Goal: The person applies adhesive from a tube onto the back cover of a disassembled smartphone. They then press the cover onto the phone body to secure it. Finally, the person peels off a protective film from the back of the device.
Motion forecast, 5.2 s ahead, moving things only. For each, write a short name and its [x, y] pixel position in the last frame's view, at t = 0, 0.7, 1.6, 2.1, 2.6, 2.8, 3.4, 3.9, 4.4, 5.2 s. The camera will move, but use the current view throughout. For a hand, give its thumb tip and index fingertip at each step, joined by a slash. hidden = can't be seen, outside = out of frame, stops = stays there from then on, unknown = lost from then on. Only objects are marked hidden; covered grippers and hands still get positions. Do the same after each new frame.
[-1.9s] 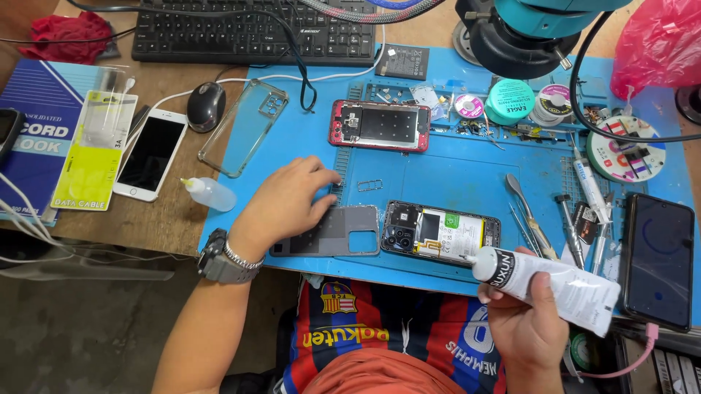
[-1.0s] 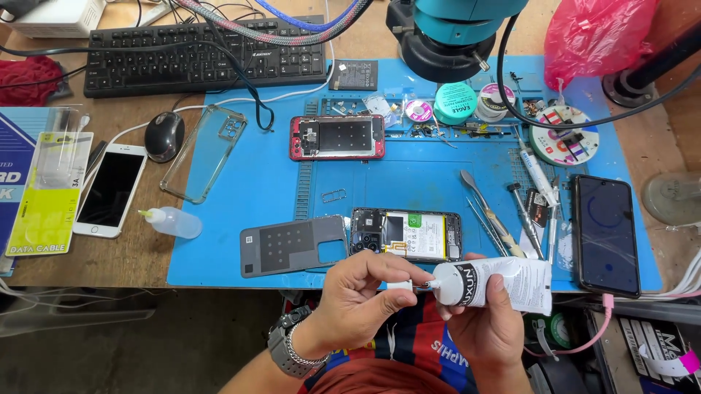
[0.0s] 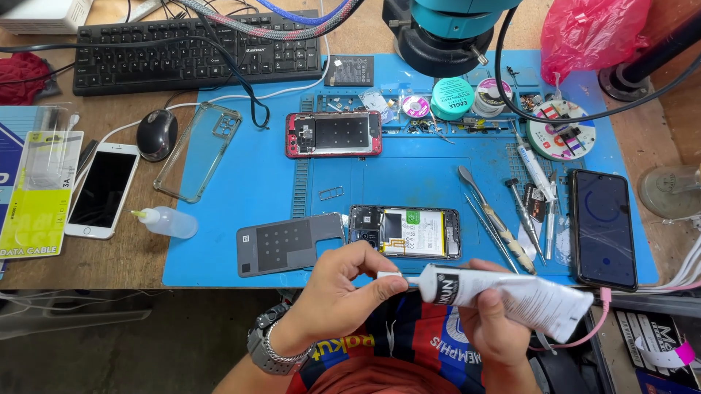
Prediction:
white adhesive tube: [504, 295] [479, 285] [557, 339] outside hidden hidden hidden hidden hidden hidden
small white tube cap: [389, 277] hidden [464, 290] hidden hidden hidden hidden hidden hidden hidden
dark phone back cover: [290, 244] [290, 244] [290, 244] [295, 245] [336, 276] [365, 287] [413, 217] [393, 217] stops
left hand: [404, 283]/[396, 280] [400, 286]/[394, 296] [393, 291]/[390, 237] [282, 283]/[287, 210] [327, 322]/[342, 244] [373, 334]/[392, 250] [364, 264]/[365, 189] [364, 253]/[371, 206] [363, 254]/[371, 210] [364, 253]/[371, 212]
right hand: [487, 291]/[476, 264] [466, 283]/[453, 261] [550, 334]/[540, 314] outside [480, 363]/[487, 337] [381, 360]/[400, 294] [452, 258]/[445, 217] [437, 261]/[426, 222] [435, 262]/[426, 223] [404, 277]/[393, 235]

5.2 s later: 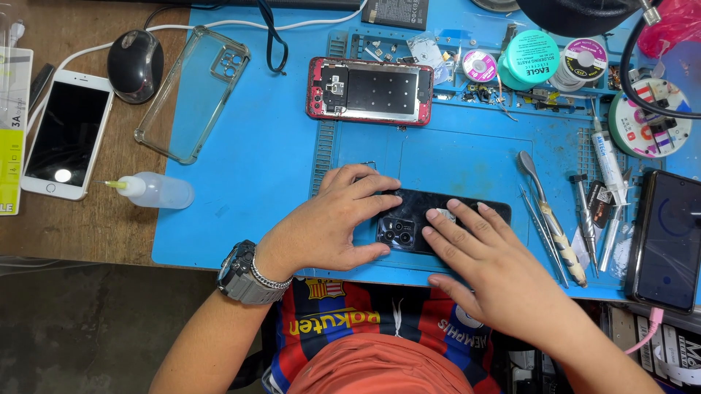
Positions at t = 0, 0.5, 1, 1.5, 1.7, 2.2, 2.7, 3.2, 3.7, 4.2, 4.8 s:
dark phone back cover: [438, 224] [442, 227] [450, 230] [461, 229] [469, 230] [473, 225] [478, 233] [473, 233] [462, 233] [448, 233] [427, 228]
left hand: [389, 251]/[402, 202] [401, 246]/[401, 206] [429, 247]/[435, 194] [447, 250]/[464, 204] [450, 248]/[463, 201] [459, 254]/[465, 203] [455, 247]/[465, 202] [447, 248]/[449, 204] [446, 252]/[443, 202] [386, 246]/[382, 197] [378, 242]/[376, 229]
right hand: [432, 281]/[425, 232] [423, 283]/[419, 233] [434, 296]/[447, 235] [423, 294]/[461, 220] [420, 299]/[463, 227] [421, 311]/[482, 240] [433, 282]/[479, 211] [482, 256]/[478, 222] [462, 254]/[464, 208] [458, 251]/[448, 200] [433, 237]/[407, 206]

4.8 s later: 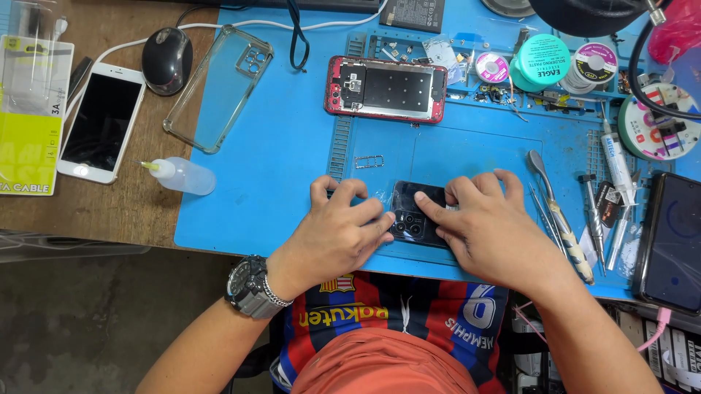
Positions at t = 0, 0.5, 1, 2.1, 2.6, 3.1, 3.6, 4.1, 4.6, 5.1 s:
black smartphone body: [440, 217] [449, 211] [449, 203] [432, 258] [407, 278] [413, 259] [453, 177] [462, 171] [458, 178] [453, 184]
SIM card tray: [369, 162] [369, 162] [368, 162] [359, 279] hidden hidden hidden hidden hidden hidden
left hand: [391, 233]/[389, 220] [392, 237]/[377, 242] [359, 169]/[359, 164] [354, 270]/[349, 267] [344, 285]/[351, 243] [291, 293]/[296, 266] [250, 228]/[238, 214] [243, 231]/[241, 217] [256, 233]/[257, 230] [252, 232]/[258, 235]
right hand: [444, 230]/[419, 199] [450, 244]/[452, 189] [457, 240]/[452, 195] [430, 279]/[414, 265] [411, 295]/[398, 277] [405, 288]/[393, 266] [447, 210]/[449, 179] [461, 196]/[465, 186] [454, 204]/[458, 183] [443, 218]/[453, 170]

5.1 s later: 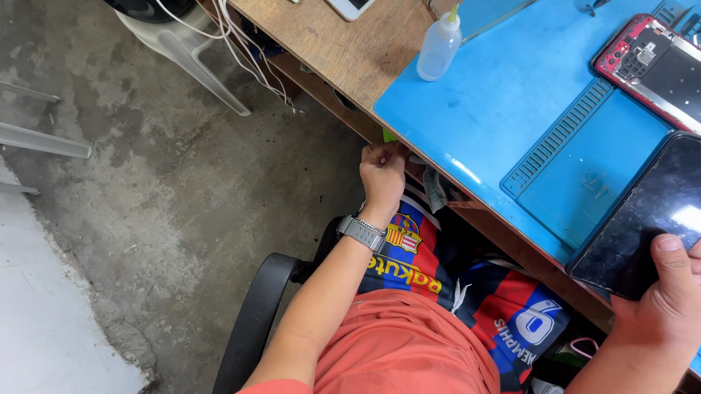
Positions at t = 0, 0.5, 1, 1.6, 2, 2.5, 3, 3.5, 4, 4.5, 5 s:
black smartphone body: [646, 217] [648, 217] [652, 218] [658, 218] [656, 220] [655, 217] [582, 254] [482, 297] [470, 274] [473, 248] [533, 318]
small strip of clear tape: hidden hidden hidden hidden hidden hidden hidden [502, 259] [525, 256] [527, 268] [529, 280]
left hand: [403, 146]/[406, 152] [400, 150]/[404, 157] [405, 142]/[405, 158] [400, 159]/[401, 156] [391, 157]/[397, 155] [398, 156]/[398, 150] [429, 236]/[442, 215] [479, 303]/[510, 267] [485, 291]/[500, 243] [496, 251]/[486, 230] [510, 323]/[513, 306]
right hand: [661, 239]/[690, 201] [655, 239]/[664, 203] [654, 236]/[653, 212] [654, 236]/[651, 214] [654, 236]/[649, 215] [651, 235]/[648, 215] [580, 276]/[578, 266] [523, 283]/[521, 269] [529, 264]/[534, 264] [503, 310]/[540, 274] [568, 314]/[598, 272]

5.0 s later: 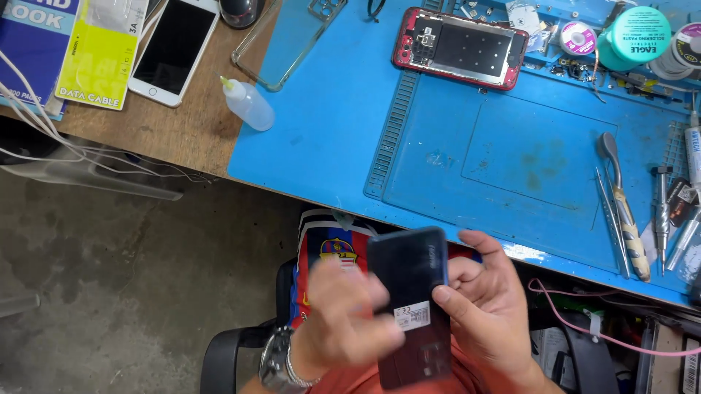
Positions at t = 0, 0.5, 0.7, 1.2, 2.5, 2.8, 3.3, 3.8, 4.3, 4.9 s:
dark phone back cover: [411, 309] [380, 301] [373, 305] [367, 302] [364, 291] hidden hidden hidden hidden [379, 286]
black smartphone body: [411, 309] [379, 296] [372, 300] [369, 295] [364, 287] [387, 297] [387, 304] [377, 296] [365, 287] [381, 284]
small strip of clear tape: [399, 273] [407, 282] [407, 286] [407, 286] hidden hidden hidden hidden hidden hidden
left hand: [388, 324]/[386, 307] [392, 281]/[383, 268] [394, 280]/[381, 268] [402, 279]/[390, 267] [375, 261]/[363, 249] [360, 296]/[371, 263] [364, 318]/[372, 294] [355, 313]/[349, 297] [332, 282]/[332, 276] [325, 284]/[346, 221]
right hand: [438, 290]/[459, 238] [405, 315]/[436, 268] [442, 288]/[437, 286] [415, 282]/[416, 290] [389, 315]/[386, 303] [410, 311]/[390, 290] [419, 312]/[401, 289] [416, 316]/[401, 288] [402, 310]/[391, 283] [396, 304]/[387, 298]

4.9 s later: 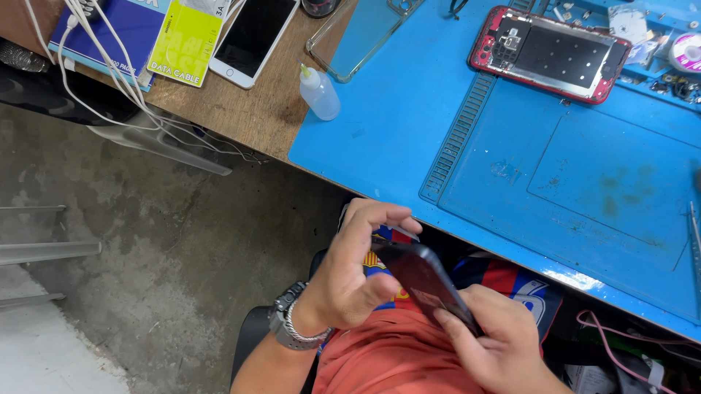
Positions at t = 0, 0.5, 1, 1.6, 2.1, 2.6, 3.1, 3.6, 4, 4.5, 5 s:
dark phone back cover: [427, 291] [424, 303] [572, 221] [565, 203] [562, 201] [560, 201] [561, 204] [554, 198] [552, 204] [399, 282] [408, 299]
black smartphone body: [429, 289] [427, 300] [572, 221] [565, 203] [562, 201] [560, 201] [561, 204] [554, 198] [552, 204] [402, 280] [408, 295]
left hand: [391, 283]/[410, 221] [423, 268]/[430, 264] [298, 183]/[304, 175] [334, 184]/[333, 170] [348, 182]/[350, 177] [352, 181]/[351, 180] [344, 181]/[345, 181] [344, 184]/[347, 172] [346, 184]/[347, 181] [414, 307]/[429, 256] [423, 319]/[443, 266]
right hand: [443, 312]/[434, 304] [432, 317]/[442, 335] [568, 262]/[576, 240] [572, 239]/[576, 207] [571, 239]/[578, 198] [564, 236]/[570, 206] [557, 235]/[558, 211] [552, 227]/[555, 203] [554, 230]/[549, 206] [432, 317]/[446, 274] [441, 278]/[442, 270]

